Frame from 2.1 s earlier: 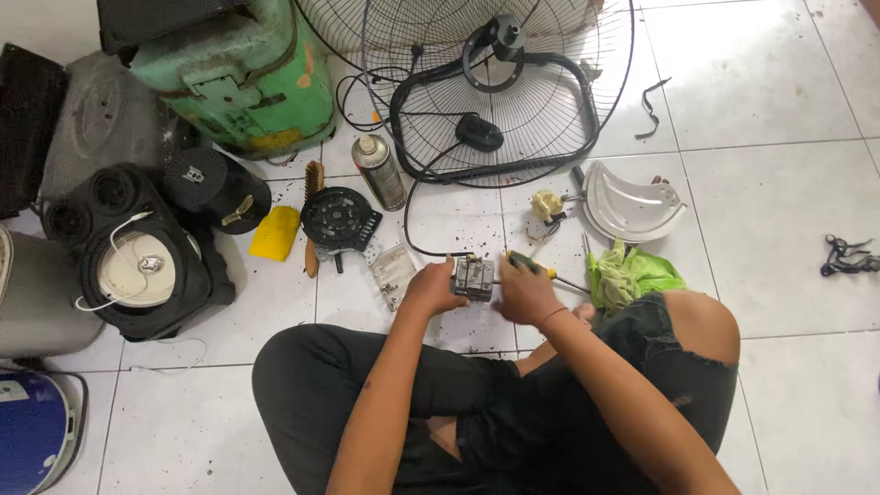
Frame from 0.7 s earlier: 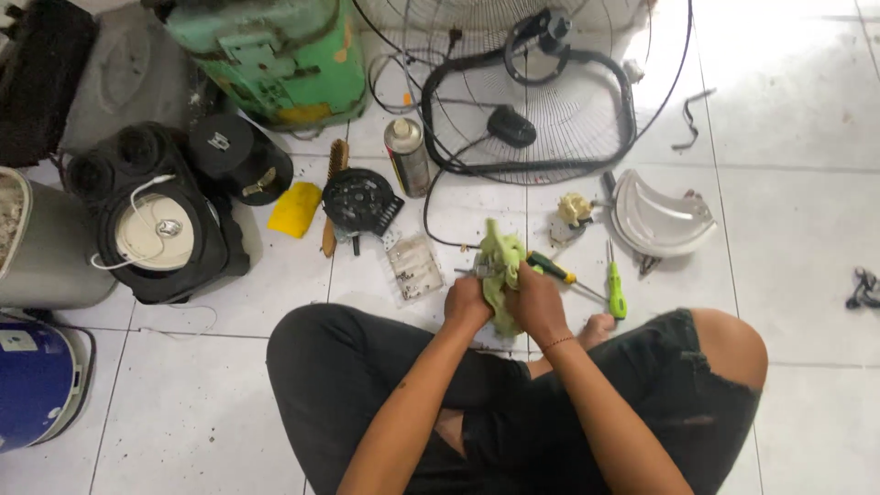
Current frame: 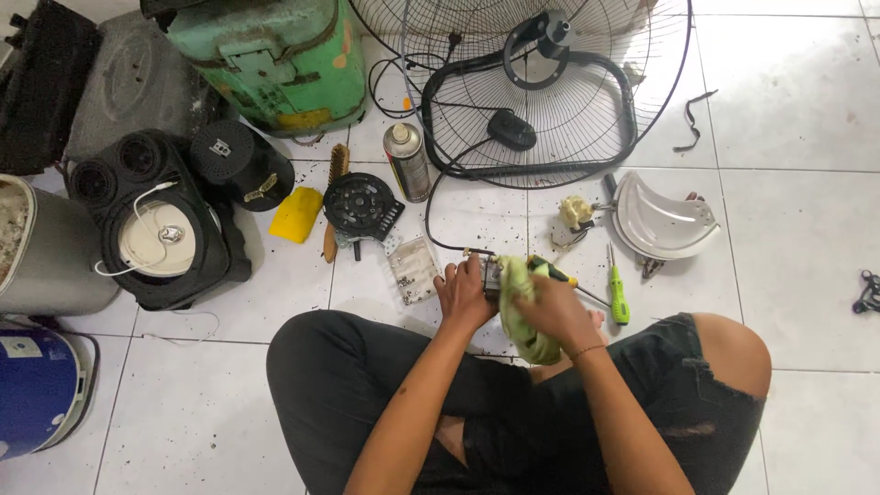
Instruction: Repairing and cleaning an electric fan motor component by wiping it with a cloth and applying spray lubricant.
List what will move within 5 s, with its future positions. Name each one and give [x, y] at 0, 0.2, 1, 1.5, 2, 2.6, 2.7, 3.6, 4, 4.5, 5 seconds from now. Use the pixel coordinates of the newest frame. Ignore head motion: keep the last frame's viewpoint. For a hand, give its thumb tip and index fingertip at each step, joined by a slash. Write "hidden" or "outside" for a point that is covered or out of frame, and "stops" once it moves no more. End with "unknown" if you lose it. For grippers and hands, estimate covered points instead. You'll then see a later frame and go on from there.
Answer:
light green cloth: [520, 305] [507, 249] [520, 315] [518, 296] [500, 283] [509, 286] [508, 283] [501, 271] [537, 285] [494, 290] [494, 297]
left hand: [506, 292]/[473, 255] [505, 302]/[473, 258] [501, 291]/[481, 258] [501, 300]/[482, 262] [501, 294]/[493, 267] [502, 300]/[488, 265] [501, 304]/[488, 266] [497, 310]/[481, 273] [497, 314]/[481, 262] [480, 285]/[480, 259] [476, 279]/[478, 260]
right hand: [517, 298]/[522, 282] [517, 271]/[523, 245] [516, 307]/[522, 293] [511, 290]/[517, 274] [499, 283]/[506, 262] [507, 278]/[507, 268] [498, 287]/[506, 265] [505, 298]/[513, 261] [535, 289]/[557, 272] [495, 322]/[492, 283] [493, 339]/[491, 298]

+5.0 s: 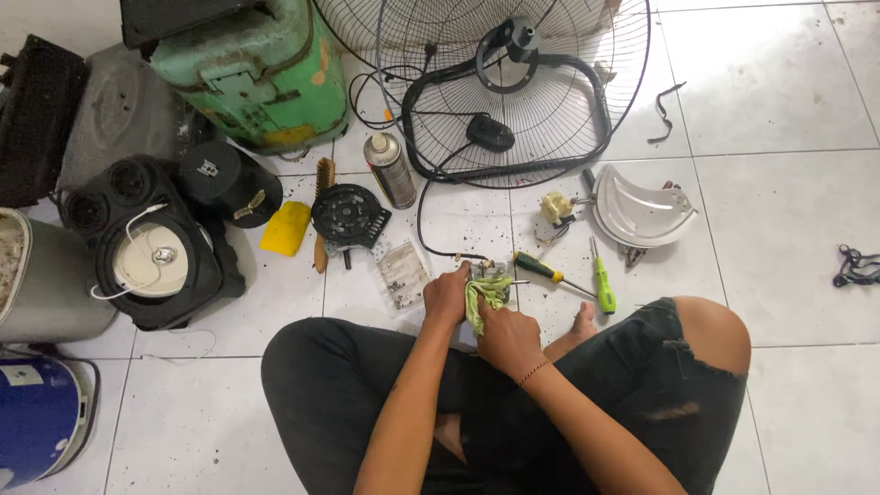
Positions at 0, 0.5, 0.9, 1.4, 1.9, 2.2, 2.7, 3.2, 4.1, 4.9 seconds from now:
light green cloth: [481, 296] [479, 287] [478, 290] [479, 282] [497, 299] [495, 301] [497, 291] [493, 290] [492, 293] [498, 310]
left hand: [466, 281]/[467, 261] [475, 285]/[465, 258] [471, 284]/[467, 259] [475, 286]/[467, 258] [480, 299]/[463, 259] [489, 301]/[467, 257] [486, 300]/[467, 259] [470, 284]/[470, 259] [484, 299]/[475, 257] [484, 292]/[478, 258]
right hand: [485, 337]/[480, 297] [480, 321]/[486, 301] [481, 324]/[484, 307] [484, 314]/[484, 292] [497, 323]/[501, 284] [498, 338]/[496, 289] [492, 321]/[505, 265] [489, 330]/[495, 284] [497, 323]/[501, 296] [492, 297]/[491, 278]

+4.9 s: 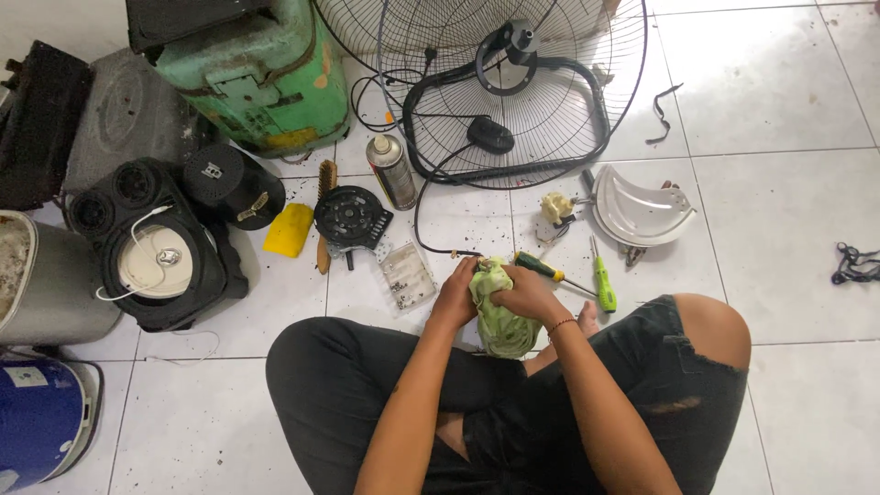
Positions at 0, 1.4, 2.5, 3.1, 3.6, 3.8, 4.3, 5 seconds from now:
light green cloth: [500, 309] [505, 301] [534, 279] [497, 278] [499, 298] [498, 276] stops
right hand: [494, 297]/[493, 278] [501, 292]/[499, 276] [534, 281]/[554, 263] [500, 285]/[509, 269] [500, 308]/[511, 279] [490, 306]/[516, 269] [487, 287]/[510, 266] [479, 300]/[499, 272]

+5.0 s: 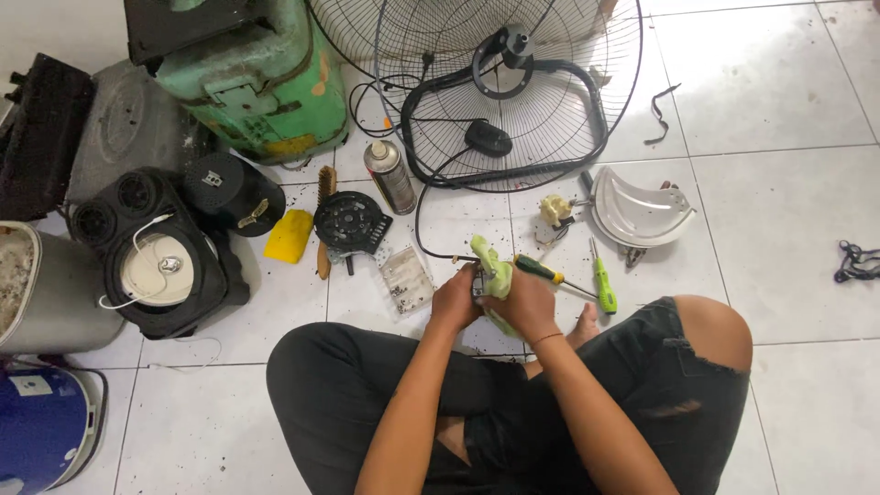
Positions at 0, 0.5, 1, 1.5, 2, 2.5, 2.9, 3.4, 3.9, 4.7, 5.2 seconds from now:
light green cloth: [495, 278] [506, 280] [500, 288] [498, 286] [498, 284] [512, 286] [506, 281] [501, 274] [500, 279] [498, 285] [507, 308]
right hand: [478, 302]/[498, 274] [498, 297]/[517, 263] [486, 303]/[498, 271] [493, 302]/[503, 280] [490, 305]/[498, 279] [516, 299]/[528, 268] [503, 295]/[512, 264] [500, 294]/[504, 269] [499, 301]/[508, 277] [502, 282]/[504, 272] [506, 290]/[520, 293]

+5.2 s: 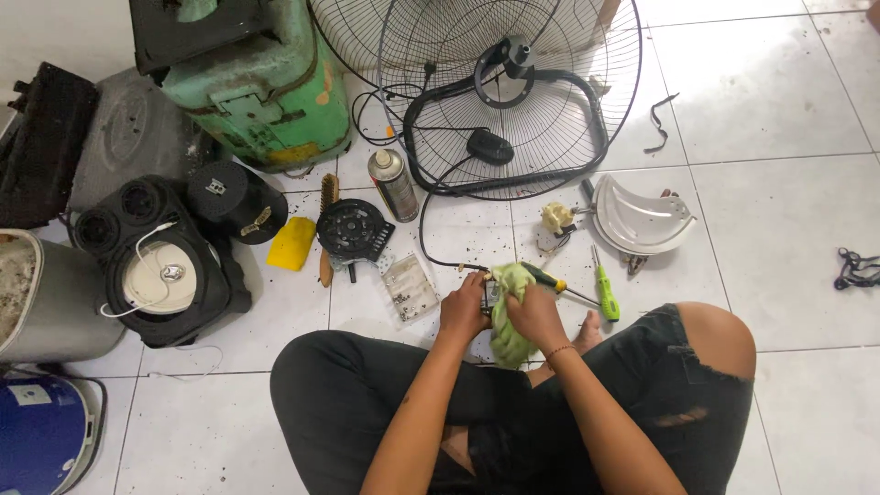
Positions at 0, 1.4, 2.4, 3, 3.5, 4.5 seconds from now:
light green cloth: [509, 313] [501, 296] [510, 303] [503, 298] stops
left hand: [495, 319]/[485, 275] [492, 324]/[479, 284] [484, 303]/[480, 277] [493, 312]/[480, 280] [494, 314]/[481, 278] [497, 319]/[486, 287]
right hand: [508, 295]/[521, 298] [506, 298]/[509, 273] [510, 314]/[517, 306] [510, 301]/[509, 275] [508, 304]/[509, 292] [515, 299]/[514, 286]

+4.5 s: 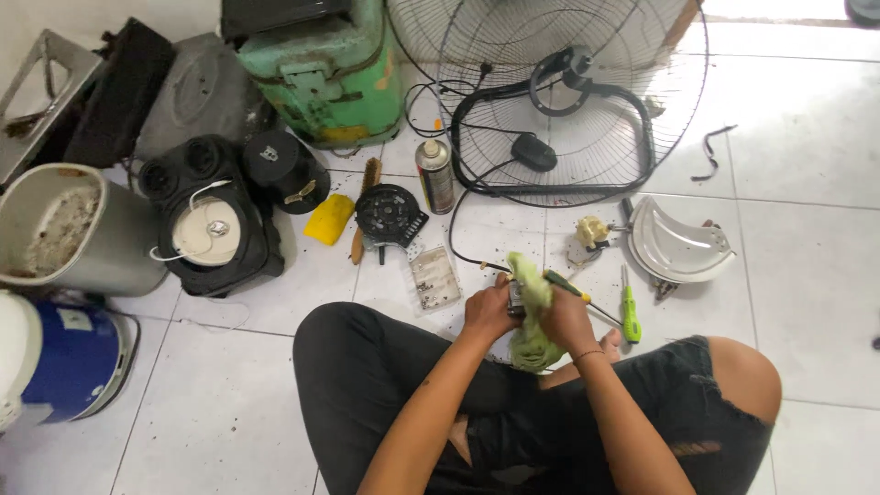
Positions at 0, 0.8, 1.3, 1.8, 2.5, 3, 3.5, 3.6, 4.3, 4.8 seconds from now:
metal fan motor: [517, 296] [513, 286] [505, 280] [505, 280] [495, 274] [505, 278] [501, 281] [503, 283] [501, 285] [506, 291]
light green cloth: [531, 302] [566, 251] [539, 279] [543, 288] [529, 274] [535, 293] [535, 314] [542, 310] [532, 314] [541, 329]
left hand: [521, 321]/[514, 288] [510, 286]/[509, 273] [483, 269]/[515, 273] [479, 270]/[519, 277] [474, 265]/[509, 267] [486, 268]/[514, 273] [476, 268]/[510, 270] [480, 268]/[514, 275] [480, 272]/[506, 272] [488, 275]/[509, 278]
right hand: [541, 305]/[542, 292] [561, 284]/[565, 258] [561, 286]/[567, 269] [565, 277]/[568, 263] [522, 298]/[523, 279] [521, 304]/[528, 285] [522, 322]/[527, 299] [530, 310]/[538, 290] [529, 294]/[536, 290] [544, 287]/[548, 303]

